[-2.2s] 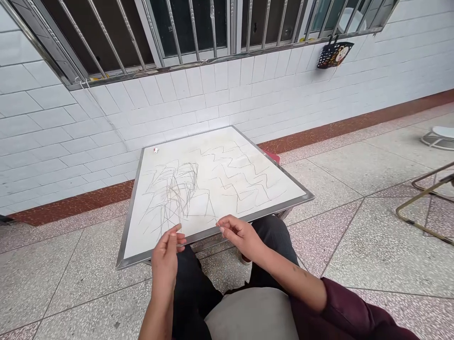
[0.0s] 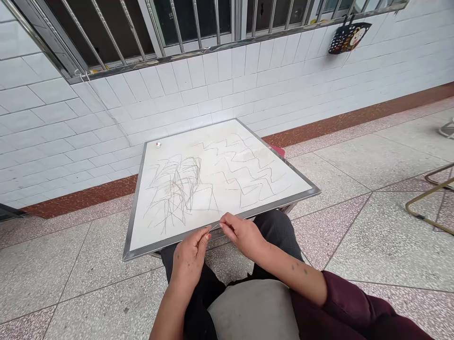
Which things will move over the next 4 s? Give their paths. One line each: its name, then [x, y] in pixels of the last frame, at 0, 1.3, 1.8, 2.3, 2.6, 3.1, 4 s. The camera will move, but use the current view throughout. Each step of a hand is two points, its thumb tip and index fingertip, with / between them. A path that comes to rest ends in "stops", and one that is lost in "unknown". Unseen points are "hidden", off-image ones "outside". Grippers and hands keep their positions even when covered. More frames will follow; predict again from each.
thin bent wire: [216, 226] [203, 228] [206, 230] [212, 227] [217, 222] [214, 233] [216, 237]
left hand: [208, 235]/[213, 229] [184, 230]/[187, 228] [187, 232]/[190, 230] [189, 227]/[193, 223] [177, 224]/[188, 219] [213, 229]/[210, 222] [214, 227]/[214, 223]
right hand: [222, 225]/[222, 229] [219, 221]/[214, 228] [221, 224]/[216, 226] [218, 233]/[220, 235] [223, 226]/[223, 229] [214, 240]/[215, 243] [215, 245]/[216, 245]

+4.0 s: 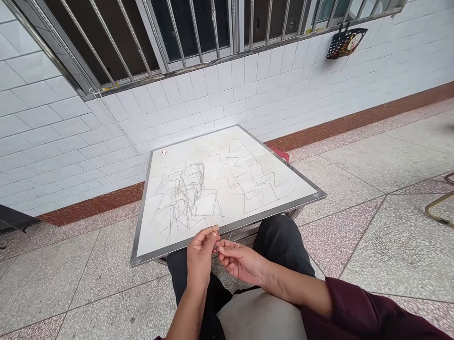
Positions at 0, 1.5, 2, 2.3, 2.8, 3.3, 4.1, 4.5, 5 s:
thin bent wire: [219, 241] [212, 161] [212, 160] [211, 158] [213, 156] stops
thin bent wire: [216, 197] [216, 197] [216, 197] [216, 197] [216, 197] [216, 195] [209, 191] [203, 194] [197, 222]
left hand: [217, 231]/[218, 228] [148, 233]/[149, 230] [153, 233]/[153, 229] [153, 233]/[154, 230] [154, 232]/[154, 229] [154, 232]/[154, 228] [153, 233]/[154, 229] [151, 233]/[154, 228] [186, 215]/[187, 209]
right hand: [218, 250]/[220, 249] [211, 163]/[210, 165] [206, 162]/[206, 164] [205, 164]/[206, 166] [203, 178]/[203, 179] [217, 192]/[216, 193] [210, 185]/[211, 184] [205, 182]/[206, 182] [196, 215]/[198, 216]

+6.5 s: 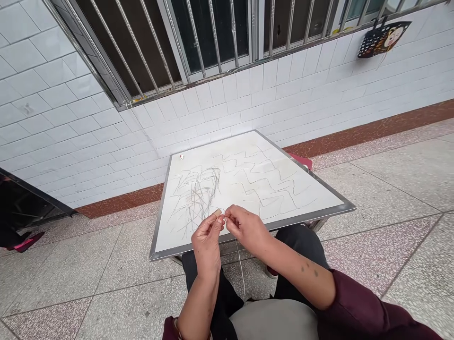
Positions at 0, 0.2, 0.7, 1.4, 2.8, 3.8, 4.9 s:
thin bent wire: [227, 225] [227, 223] [224, 221] [226, 232] [222, 232] [220, 232] [225, 229]
left hand: [221, 219]/[218, 212] [223, 220]/[219, 213] [217, 220]/[214, 208] [224, 229]/[218, 213] [222, 229]/[215, 216] [212, 222]/[207, 211] [223, 229]/[221, 221]
right hand: [228, 220]/[228, 223] [227, 219]/[228, 222] [230, 220]/[227, 223] [231, 226]/[232, 235] [222, 232]/[225, 237] [221, 229]/[224, 237] [225, 227]/[225, 236]

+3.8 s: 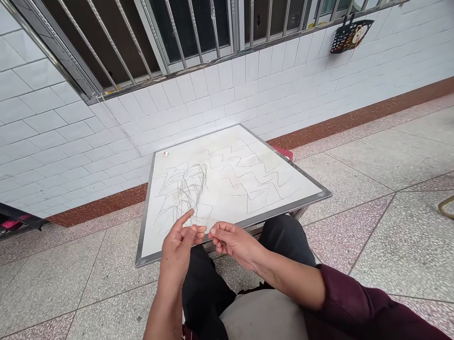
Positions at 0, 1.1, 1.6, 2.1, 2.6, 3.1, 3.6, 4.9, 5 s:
thin bent wire: [208, 233] [213, 230] [203, 233] [207, 234] [211, 234] [210, 236] [214, 237] [222, 239] [222, 238]
left hand: [199, 225]/[193, 212] [211, 230]/[209, 222] [198, 225]/[193, 219] [202, 226]/[196, 217] [205, 228]/[200, 219] [207, 229]/[200, 217] [213, 232]/[206, 218] [222, 236]/[218, 222] [222, 236]/[218, 222]
right hand: [209, 230]/[212, 238] [213, 229]/[213, 237] [212, 238]/[213, 244] [213, 239]/[215, 246] [216, 241]/[213, 242] [217, 244]/[215, 247] [218, 244]/[216, 250] [224, 240]/[225, 242] [225, 240]/[225, 240]

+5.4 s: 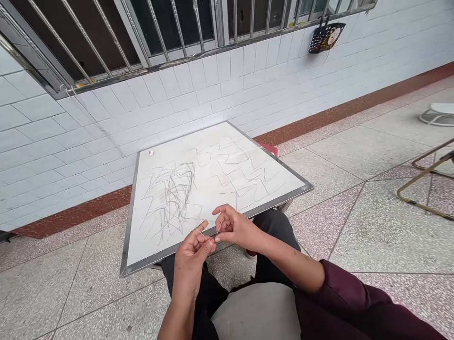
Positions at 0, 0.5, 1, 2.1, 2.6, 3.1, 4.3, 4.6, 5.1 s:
thin bent wire: [215, 238] [218, 238] [222, 241] [219, 240] [212, 231] [207, 225] [215, 245] [218, 233] [222, 240]
left hand: [213, 239]/[207, 222] [217, 240]/[211, 224] [223, 244]/[220, 228] [222, 238]/[212, 219] [208, 238]/[206, 226] [195, 232]/[197, 221] [192, 235]/[197, 223] [195, 243]/[203, 225] [201, 245]/[209, 226]
right hand: [214, 241]/[213, 216] [221, 226]/[219, 226] [225, 226]/[226, 229] [220, 230]/[219, 240] [218, 231]/[221, 233] [220, 236]/[215, 230] [251, 201]/[225, 208] [222, 225]/[212, 224] [221, 229]/[215, 227]

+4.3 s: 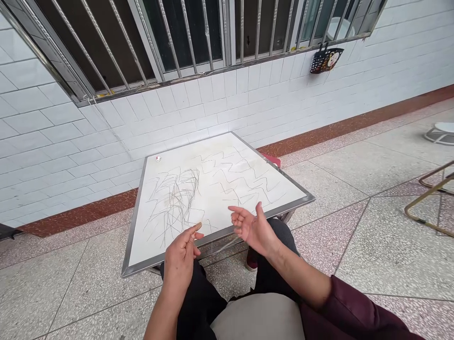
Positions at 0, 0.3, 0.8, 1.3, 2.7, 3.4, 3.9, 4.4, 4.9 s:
thin bent wire: [216, 246] [220, 235] [224, 241] [223, 237] [219, 238] [208, 233] [208, 233] [212, 227] [210, 233]
left hand: [195, 235]/[200, 225] [198, 243]/[206, 226] [204, 245]/[212, 227] [208, 240]/[210, 223] [222, 247]/[224, 241] [199, 240]/[202, 232] [192, 239]/[195, 234] [196, 241]/[191, 224] [201, 243]/[200, 225]
right hand: [252, 206]/[227, 212] [224, 226]/[214, 226] [223, 231]/[217, 229] [225, 228]/[221, 227] [218, 222]/[218, 222] [214, 232]/[210, 236] [215, 232]/[212, 237] [220, 228]/[219, 232] [218, 232]/[217, 238]

